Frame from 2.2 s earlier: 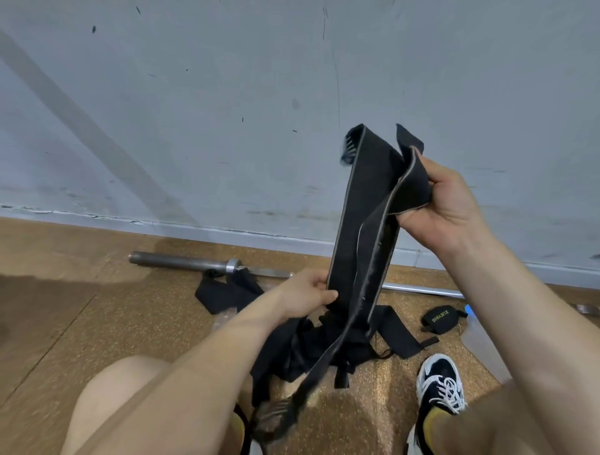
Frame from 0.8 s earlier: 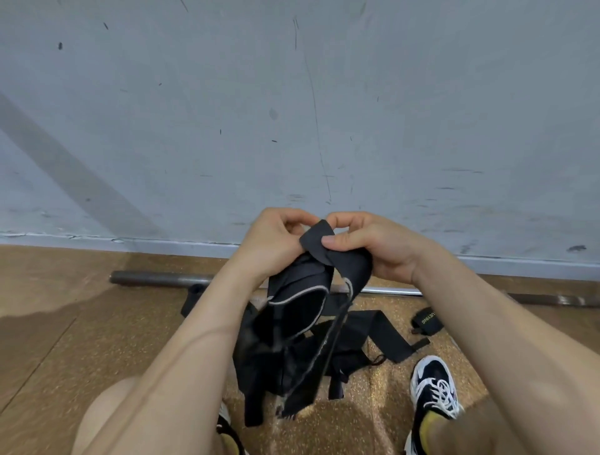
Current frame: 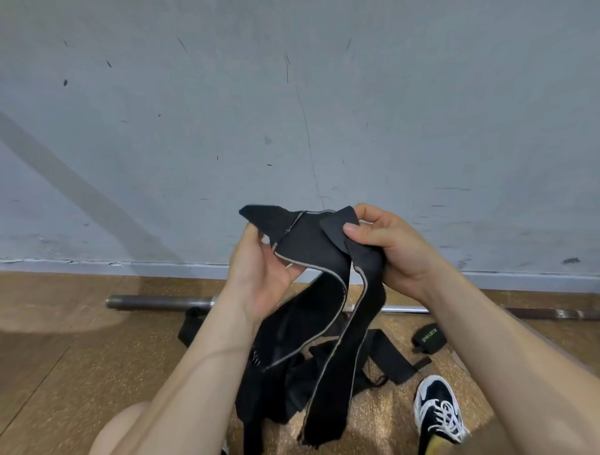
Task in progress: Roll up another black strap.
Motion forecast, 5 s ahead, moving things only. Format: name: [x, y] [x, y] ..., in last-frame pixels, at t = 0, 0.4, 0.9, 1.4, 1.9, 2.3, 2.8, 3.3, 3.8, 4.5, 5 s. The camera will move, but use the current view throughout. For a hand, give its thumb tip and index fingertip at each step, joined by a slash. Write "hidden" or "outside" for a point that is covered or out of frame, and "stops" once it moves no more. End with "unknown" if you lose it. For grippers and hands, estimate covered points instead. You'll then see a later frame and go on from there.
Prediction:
black strap with grey edging: [328, 272] [345, 270] [332, 286] [338, 290] [327, 289] [370, 277] [361, 268] [387, 250] [388, 275] [380, 280] [378, 262]
left hand: [271, 212]/[294, 214] [273, 209]/[296, 217] [331, 249]/[324, 208] [284, 203]/[295, 222] [266, 198]/[284, 202] [363, 254]/[373, 263] [349, 199]/[359, 221] [383, 220]/[387, 227] [401, 230]/[375, 226] [385, 217]/[366, 234] [362, 221]/[356, 201]
right hand: [343, 231]/[345, 226] [340, 239]/[348, 241] [326, 255]/[330, 250] [328, 258]/[329, 250] [374, 213]/[371, 213] [386, 193]/[375, 198] [402, 208]/[380, 203] [422, 184]/[384, 194] [420, 192]/[388, 204] [396, 197]/[403, 224] [390, 202]/[380, 213]

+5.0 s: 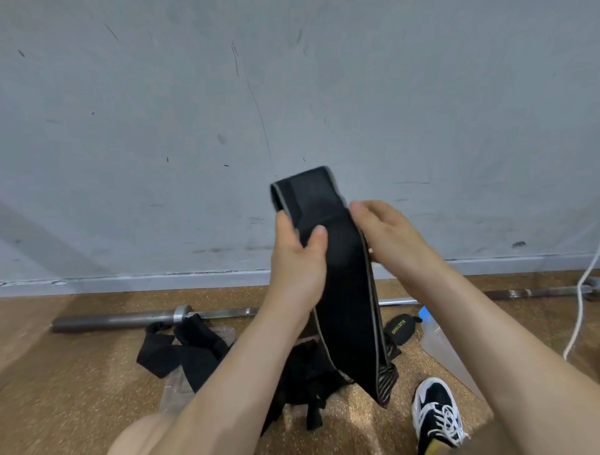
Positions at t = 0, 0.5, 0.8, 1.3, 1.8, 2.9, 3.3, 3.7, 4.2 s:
black strap with grey edging: [339, 267] [308, 272] [311, 268] [337, 276] [337, 294] [321, 277] [331, 281] [330, 295] [356, 259]
left hand: [321, 225]/[314, 204] [297, 228]/[277, 197] [313, 220]/[295, 187] [313, 221]/[320, 262] [317, 211]/[315, 216] [316, 233]/[316, 225] [325, 241]/[312, 220] [324, 241]/[333, 230] [309, 297]/[344, 253]
right hand: [348, 203]/[340, 214] [310, 286]/[304, 229] [308, 278]/[299, 262] [342, 260]/[329, 241] [322, 270]/[315, 242] [325, 248]/[313, 241] [319, 260]/[327, 222] [332, 251]/[330, 218] [373, 218]/[369, 210]

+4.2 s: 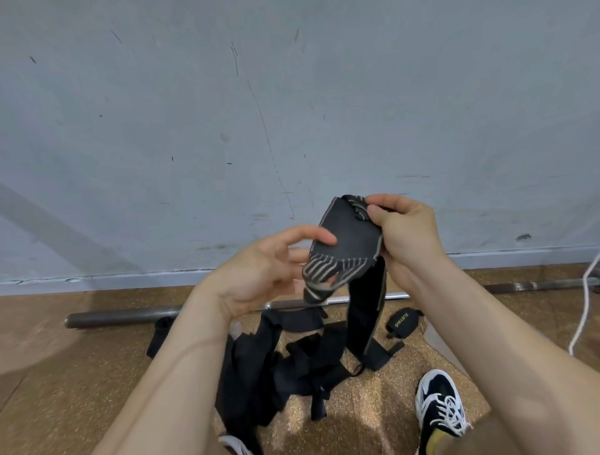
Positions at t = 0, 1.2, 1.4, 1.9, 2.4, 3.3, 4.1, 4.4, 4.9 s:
black strap with grey edging: [352, 249] [351, 256] [344, 255] [355, 253] [349, 249] [354, 252] [334, 270] [328, 273] [329, 262]
left hand: [305, 285]/[338, 242] [327, 257]/[330, 230] [329, 249]/[335, 229] [338, 238]/[338, 238] [337, 232]/[328, 236] [342, 231]/[322, 233] [310, 250]/[321, 236] [311, 251]/[327, 239] [324, 253]/[321, 241]
right hand: [369, 209]/[364, 201] [326, 225]/[340, 193] [326, 223]/[337, 195] [325, 226]/[342, 190] [330, 221]/[345, 201] [341, 229]/[344, 208] [318, 253]/[315, 219] [314, 260]/[304, 229] [329, 239]/[313, 213]

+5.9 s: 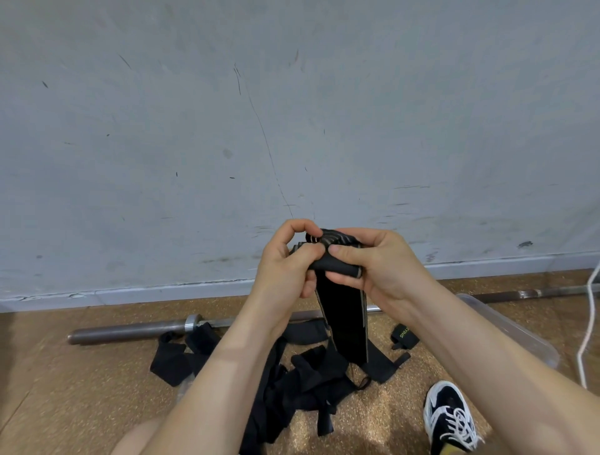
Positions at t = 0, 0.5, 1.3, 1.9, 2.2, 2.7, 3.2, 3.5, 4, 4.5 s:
black strap with grey edging: [337, 272] [335, 271] [338, 282] [358, 261] [352, 270] [352, 299] [340, 283] [336, 281] [333, 286] [340, 282]
left hand: [321, 247]/[322, 241] [335, 263]/[337, 249] [311, 242]/[309, 237] [385, 304]/[354, 210] [380, 289]/[355, 223] [352, 261]/[347, 234] [321, 231]/[326, 228] [314, 236]/[323, 217] [313, 256]/[335, 245] [324, 240]/[332, 236]
right hand: [328, 249]/[323, 237] [335, 240]/[333, 239] [314, 243]/[314, 249] [345, 242]/[358, 203] [335, 256]/[344, 211] [346, 273]/[332, 233] [335, 238]/[329, 233] [329, 236]/[322, 226] [337, 233]/[326, 235] [336, 229]/[330, 218]

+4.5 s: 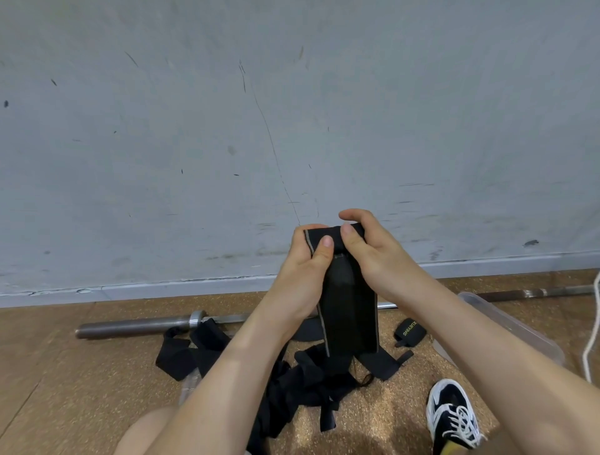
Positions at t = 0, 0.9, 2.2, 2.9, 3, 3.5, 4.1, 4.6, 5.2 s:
black strap with grey edging: [343, 277] [336, 268] [333, 268] [342, 266] [343, 271] [344, 264] [340, 265] stops
left hand: [328, 236]/[335, 231] [321, 242]/[332, 215] [328, 221]/[317, 209] [336, 229]/[329, 224] [334, 233]/[328, 226] [343, 235]/[337, 216] [335, 240]/[330, 215] [338, 242]/[326, 213] [335, 250]/[329, 219]
right hand: [340, 225]/[334, 214] [338, 219]/[333, 206] [340, 227]/[339, 198] [347, 217]/[336, 215] [341, 218]/[338, 217] [341, 221]/[338, 218] [350, 221]/[330, 225] [339, 215]/[322, 232] [327, 222]/[319, 229]

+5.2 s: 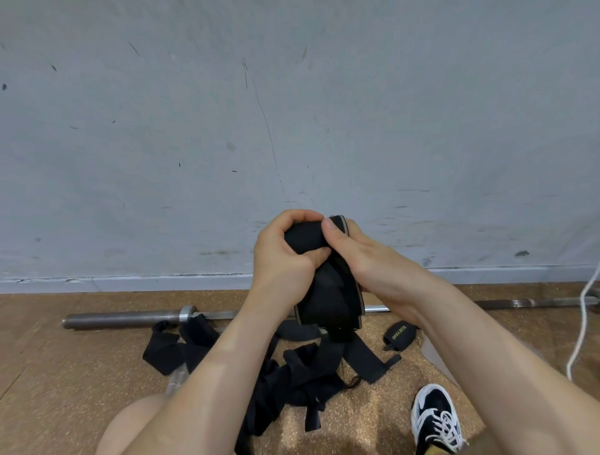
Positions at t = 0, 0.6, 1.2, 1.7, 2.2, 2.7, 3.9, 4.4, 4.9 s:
black strap with grey edging: [328, 265] [328, 257] [360, 234] [372, 233] [358, 247] [370, 263] [316, 281] [333, 271] [333, 272]
left hand: [328, 249]/[323, 218] [330, 241]/[325, 225] [332, 282]/[336, 249] [344, 294]/[330, 289] [329, 274]/[319, 274] [328, 282]/[324, 254] [323, 220]/[328, 259] [317, 238]/[332, 247] [325, 238]/[321, 229]
right hand: [320, 220]/[313, 227] [330, 228]/[326, 231] [359, 240]/[354, 218] [366, 215]/[379, 215] [369, 213]/[375, 210] [356, 240]/[357, 246] [318, 252]/[313, 217] [331, 231]/[323, 224] [329, 215]/[333, 216]

